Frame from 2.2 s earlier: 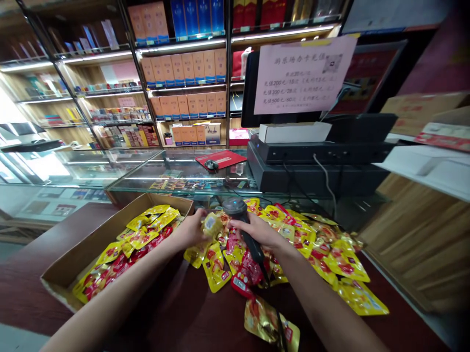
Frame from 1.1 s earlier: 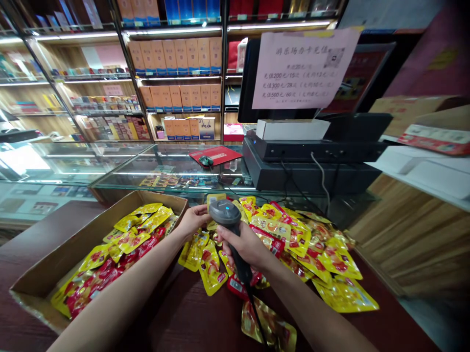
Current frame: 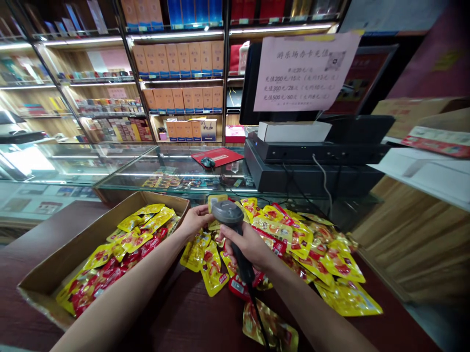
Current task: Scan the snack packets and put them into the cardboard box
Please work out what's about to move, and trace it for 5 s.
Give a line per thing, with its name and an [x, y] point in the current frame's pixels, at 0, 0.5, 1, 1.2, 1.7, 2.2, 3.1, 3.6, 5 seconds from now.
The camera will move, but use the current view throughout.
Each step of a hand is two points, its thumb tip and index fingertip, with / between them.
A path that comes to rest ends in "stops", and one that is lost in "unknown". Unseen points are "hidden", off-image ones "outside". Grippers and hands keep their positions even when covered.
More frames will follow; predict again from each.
black handheld barcode scanner: [235, 237] [242, 238] [234, 243] [239, 241] [248, 231] [239, 235] [235, 240] [234, 239] [235, 243]
pale gold snack packet: [217, 205] [167, 200] [113, 276] stops
yellow snack packet: [193, 252] [193, 252] [193, 252] [193, 252] [192, 257] [210, 215] [212, 221] [212, 221] [179, 204]
left hand: [219, 216]/[219, 208] [174, 207]/[175, 197] [136, 221]/[139, 210] [187, 228]/[189, 219] [203, 250]/[202, 223] [216, 212]/[214, 212] [218, 220]/[216, 215] [218, 222]/[216, 216] [184, 202]/[183, 197]
right hand: [221, 226]/[222, 236] [223, 229]/[221, 236] [219, 234]/[217, 242] [223, 232]/[220, 238] [235, 222]/[230, 230] [227, 226]/[228, 232] [221, 226]/[225, 237] [219, 226]/[225, 237] [220, 229]/[222, 238]

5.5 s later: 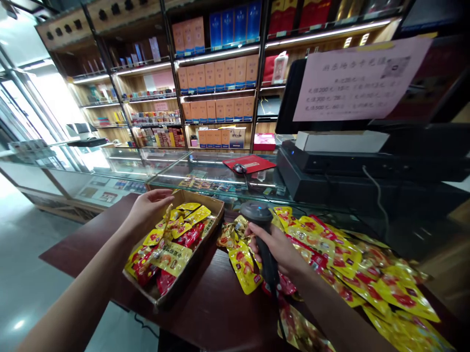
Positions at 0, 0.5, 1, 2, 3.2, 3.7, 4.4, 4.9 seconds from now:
black handheld barcode scanner: [264, 240] [284, 240] [287, 237] [261, 253] [261, 253] [267, 249] [251, 236] [276, 243]
small gold foil snack packet: [227, 236] [239, 229] [244, 223] [239, 211] [239, 216] [242, 213] [179, 214] hidden
left hand: [177, 199]/[173, 193] [239, 236]/[229, 232] [248, 223]/[246, 220] [244, 209]/[242, 207] [243, 212]/[240, 210] [247, 211]/[244, 210] [185, 194]/[184, 187] [248, 222]/[245, 216]
right hand: [251, 223]/[249, 232] [271, 221]/[269, 233] [274, 221]/[271, 232] [246, 242]/[251, 249] [247, 243]/[251, 250] [253, 236]/[253, 245] [237, 219]/[238, 230] [262, 225]/[262, 234]

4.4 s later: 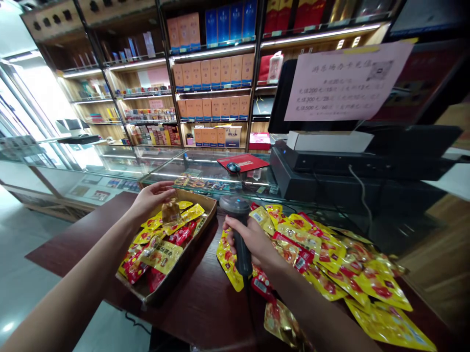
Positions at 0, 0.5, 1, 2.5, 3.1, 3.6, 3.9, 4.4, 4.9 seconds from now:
black handheld barcode scanner: [239, 233] [264, 239] [266, 241] [265, 244] [266, 245] [265, 244] [265, 244] [265, 244] [239, 237]
yellow snack packet: [232, 236] [232, 236] [234, 238] [239, 220] [239, 222] [238, 223] [238, 222] [236, 221] [171, 213]
left hand: [176, 192]/[175, 185] [238, 220]/[236, 214] [241, 245]/[230, 233] [240, 220]/[240, 215] [241, 221]/[241, 216] [241, 222]/[241, 216] [240, 223]/[241, 218] [238, 220]/[240, 214] [171, 190]/[173, 182]
right hand: [226, 217]/[227, 227] [251, 222]/[251, 231] [254, 228]/[254, 236] [252, 229]/[254, 241] [252, 229]/[254, 241] [252, 229]/[254, 243] [252, 230]/[254, 243] [251, 230]/[252, 242] [226, 223]/[228, 234]

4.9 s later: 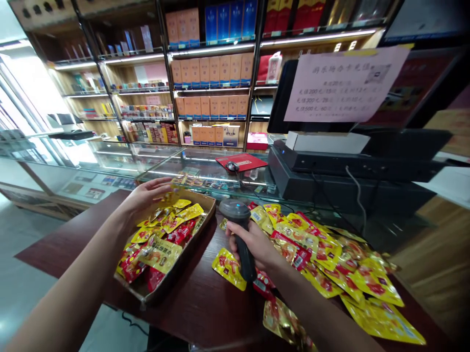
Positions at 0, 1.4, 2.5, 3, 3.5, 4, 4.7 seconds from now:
black handheld barcode scanner: [240, 236] [274, 241] [267, 246] [268, 245] [269, 245] [269, 245] [241, 232]
yellow snack packet with red print: [229, 269] [233, 236] [237, 228] [237, 229] [238, 229] [237, 229] [179, 204]
left hand: [171, 188]/[172, 180] [244, 233]/[245, 235] [241, 226]/[241, 222] [242, 226]/[241, 222] [242, 225]/[241, 221] [242, 226]/[241, 221] [182, 197]/[183, 191]
right hand: [227, 222]/[229, 233] [262, 228]/[262, 239] [260, 230]/[257, 244] [259, 230]/[258, 244] [262, 229]/[254, 239] [263, 230]/[255, 240] [228, 219]/[227, 222]

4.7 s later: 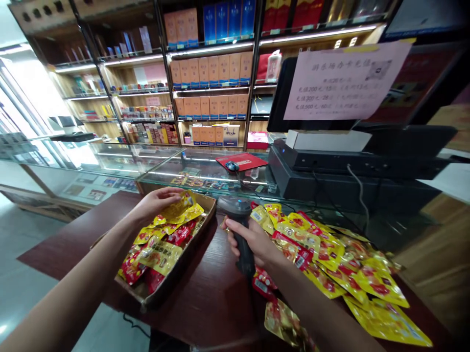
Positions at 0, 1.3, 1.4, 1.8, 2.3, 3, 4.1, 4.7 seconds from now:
black handheld barcode scanner: [240, 233] [274, 234] [271, 231] [254, 232] [249, 243] stops
yellow snack packet with red print: [178, 205] [167, 228] stops
small gold foil snack packet: hidden [237, 227] [240, 216] [237, 197] [236, 199] stops
left hand: [181, 198]/[182, 192] [236, 232]/[234, 223] [236, 222]/[231, 219] [240, 201]/[233, 202] stops
right hand: [226, 220]/[226, 222] [262, 220]/[261, 229] [260, 217]/[259, 226] [245, 218]/[244, 224] [238, 235]/[240, 242] stops

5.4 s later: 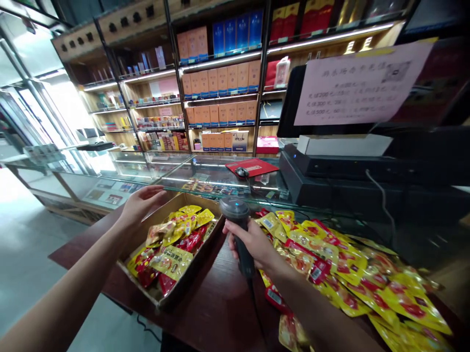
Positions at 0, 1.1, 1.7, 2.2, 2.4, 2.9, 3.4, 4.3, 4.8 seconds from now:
black handheld barcode scanner: [240, 233] [294, 240] [284, 245] [279, 247] [279, 248] [279, 248] [280, 248] [301, 242] [306, 239]
shiny gold snack packet: hidden [266, 242] [255, 219] [258, 220] [258, 222] [258, 223] [258, 223] [221, 204] [226, 219]
left hand: [167, 194]/[164, 189] [264, 261]/[259, 240] [252, 225]/[251, 217] [259, 227]/[257, 221] [260, 230]/[258, 223] [261, 231]/[259, 224] [259, 230]/[258, 223] [220, 206]/[217, 200] [264, 225]/[263, 222]
right hand: [226, 220]/[227, 227] [278, 225]/[277, 235] [271, 231]/[270, 241] [268, 234]/[269, 246] [267, 233]/[269, 245] [266, 234]/[269, 246] [268, 234]/[268, 245] [287, 227]/[284, 238] [292, 224]/[289, 234]

